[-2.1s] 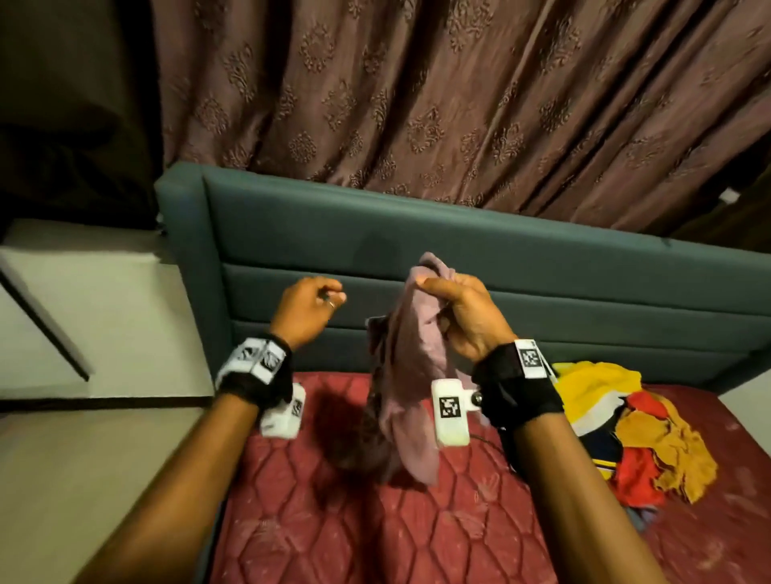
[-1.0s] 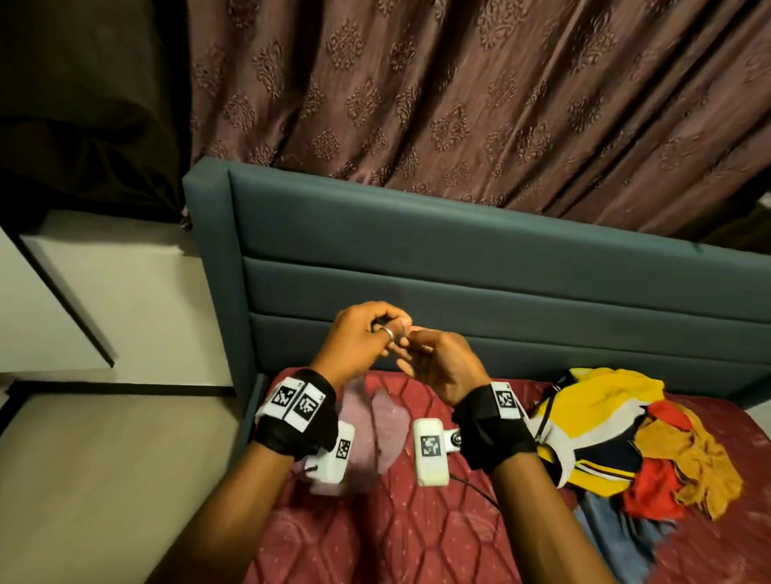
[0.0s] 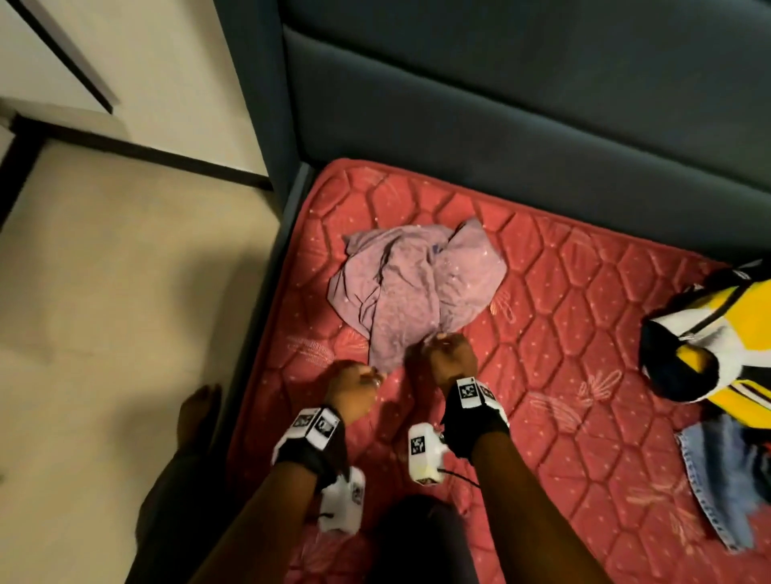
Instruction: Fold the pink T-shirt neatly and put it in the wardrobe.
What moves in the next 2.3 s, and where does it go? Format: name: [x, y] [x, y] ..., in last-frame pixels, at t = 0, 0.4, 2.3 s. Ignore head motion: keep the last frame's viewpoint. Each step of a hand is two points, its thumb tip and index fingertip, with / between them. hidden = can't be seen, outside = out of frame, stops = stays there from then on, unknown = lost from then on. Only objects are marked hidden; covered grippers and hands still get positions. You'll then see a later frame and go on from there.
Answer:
pink T-shirt: [412, 284] [418, 281] [394, 281]
left hand: [384, 381]/[384, 391] [403, 336]/[411, 351] [257, 360]/[271, 353]
right hand: [421, 342]/[426, 346] [475, 383]/[480, 370] [333, 332]/[340, 338]

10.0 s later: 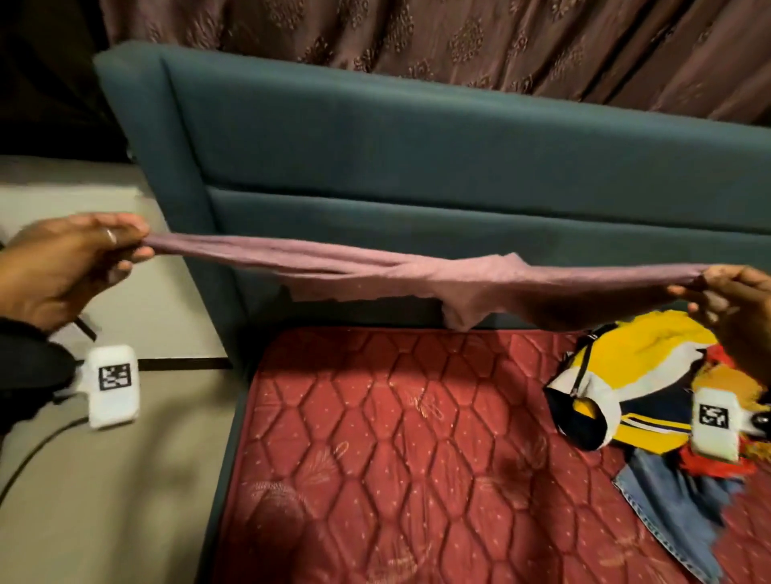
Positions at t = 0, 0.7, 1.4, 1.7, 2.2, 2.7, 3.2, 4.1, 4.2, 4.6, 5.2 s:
pink T-shirt: [422, 281] [397, 436] [402, 519] [400, 492] [400, 507] [401, 510] [402, 516] [392, 502] [392, 500] [385, 482] [390, 483]
left hand: [128, 227]/[139, 231] [221, 536]/[227, 522] outside outside outside outside outside [309, 379]/[307, 368] [309, 364]/[312, 350] [299, 361]/[291, 362] [292, 362]/[291, 360]
right hand: [690, 283]/[662, 278] [581, 521]/[571, 518] outside outside outside outside outside/[540, 578] [470, 418]/[470, 410] [462, 395]/[457, 385] [444, 364]/[450, 361] [460, 365]/[466, 360]

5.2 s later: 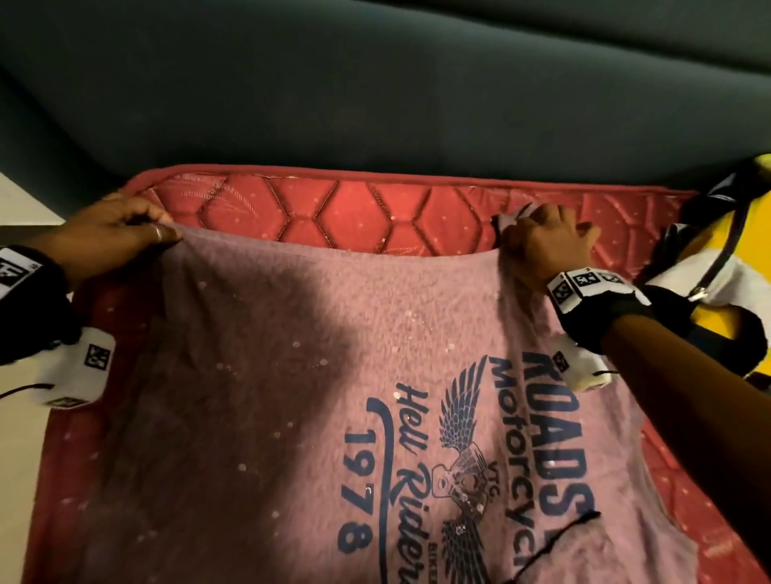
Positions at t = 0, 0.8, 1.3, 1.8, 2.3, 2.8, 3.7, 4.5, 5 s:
pink T-shirt: [379, 452] [374, 437] [414, 441] [406, 437] [433, 439] [430, 445] [389, 485] [397, 507] [398, 497]
left hand: [181, 236]/[176, 233] [166, 238]/[152, 237] unknown

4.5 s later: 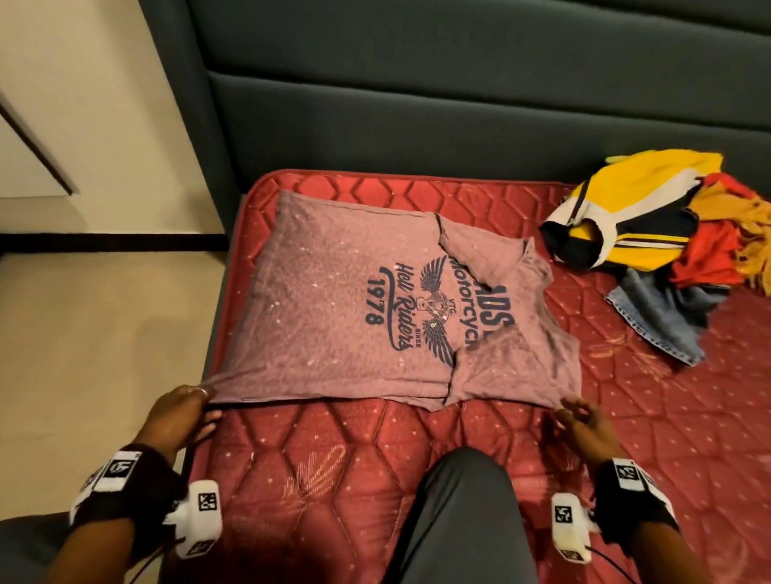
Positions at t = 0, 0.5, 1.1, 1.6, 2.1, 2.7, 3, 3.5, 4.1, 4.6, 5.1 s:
pink T-shirt: [398, 307] [399, 308] [400, 309] [402, 308] [400, 327] [400, 302] stops
left hand: [215, 390]/[216, 397] [212, 396]/[217, 399] [203, 410]/[217, 401] [207, 403]/[213, 386] [174, 431]/[179, 428] [237, 290]/[234, 299] [238, 289]/[232, 298] [257, 288]/[250, 287] [346, 311]/[340, 310] [351, 296]/[352, 292] [255, 300]/[238, 281]
right hand: [559, 416]/[561, 405] [554, 407]/[559, 417] [571, 402]/[577, 393] [589, 413]/[581, 392] [612, 448]/[595, 431] [560, 322]/[559, 348] [566, 325]/[567, 346] [523, 323]/[526, 322] [405, 312]/[405, 306] [457, 315]/[458, 314] [524, 353]/[542, 349]

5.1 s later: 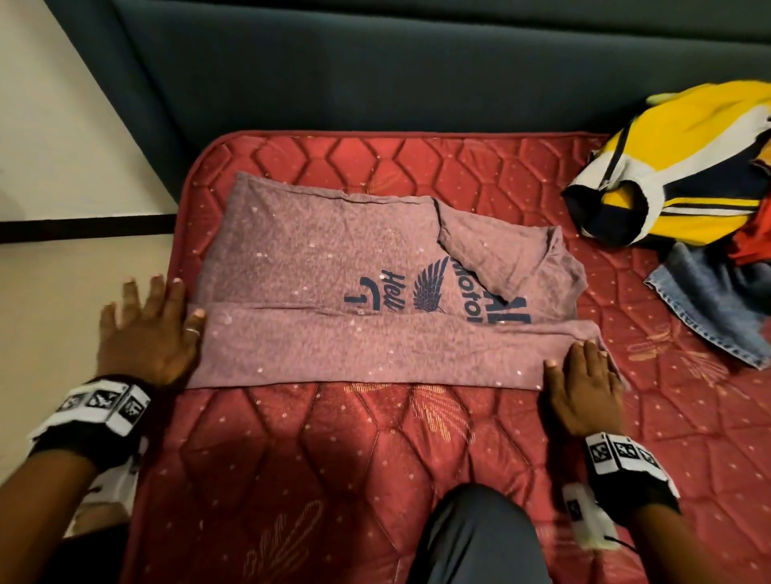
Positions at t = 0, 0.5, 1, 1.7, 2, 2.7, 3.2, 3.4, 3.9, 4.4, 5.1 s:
pink T-shirt: [388, 296] [388, 296] [388, 307] [383, 321] [393, 320] [393, 320] [391, 320] [396, 321] [394, 320] [398, 317] [456, 322]
left hand: [197, 315]/[179, 288] [252, 217]/[243, 220] [254, 196]/[255, 178] [184, 315]/[195, 284] [268, 314]/[269, 281] [148, 275]/[138, 280] [197, 283]/[178, 304] [234, 298]/[199, 319] [226, 281]/[208, 299] [239, 245]/[251, 235] [346, 311]/[320, 296]
right hand: [549, 365]/[570, 353] [464, 235]/[471, 236] [491, 233]/[491, 216] [514, 317]/[519, 308] [464, 317]/[471, 309] [369, 317]/[385, 284] [369, 317]/[385, 284] [369, 317]/[385, 284] [369, 317]/[385, 285] [390, 291]/[408, 264] [454, 306]/[463, 296]

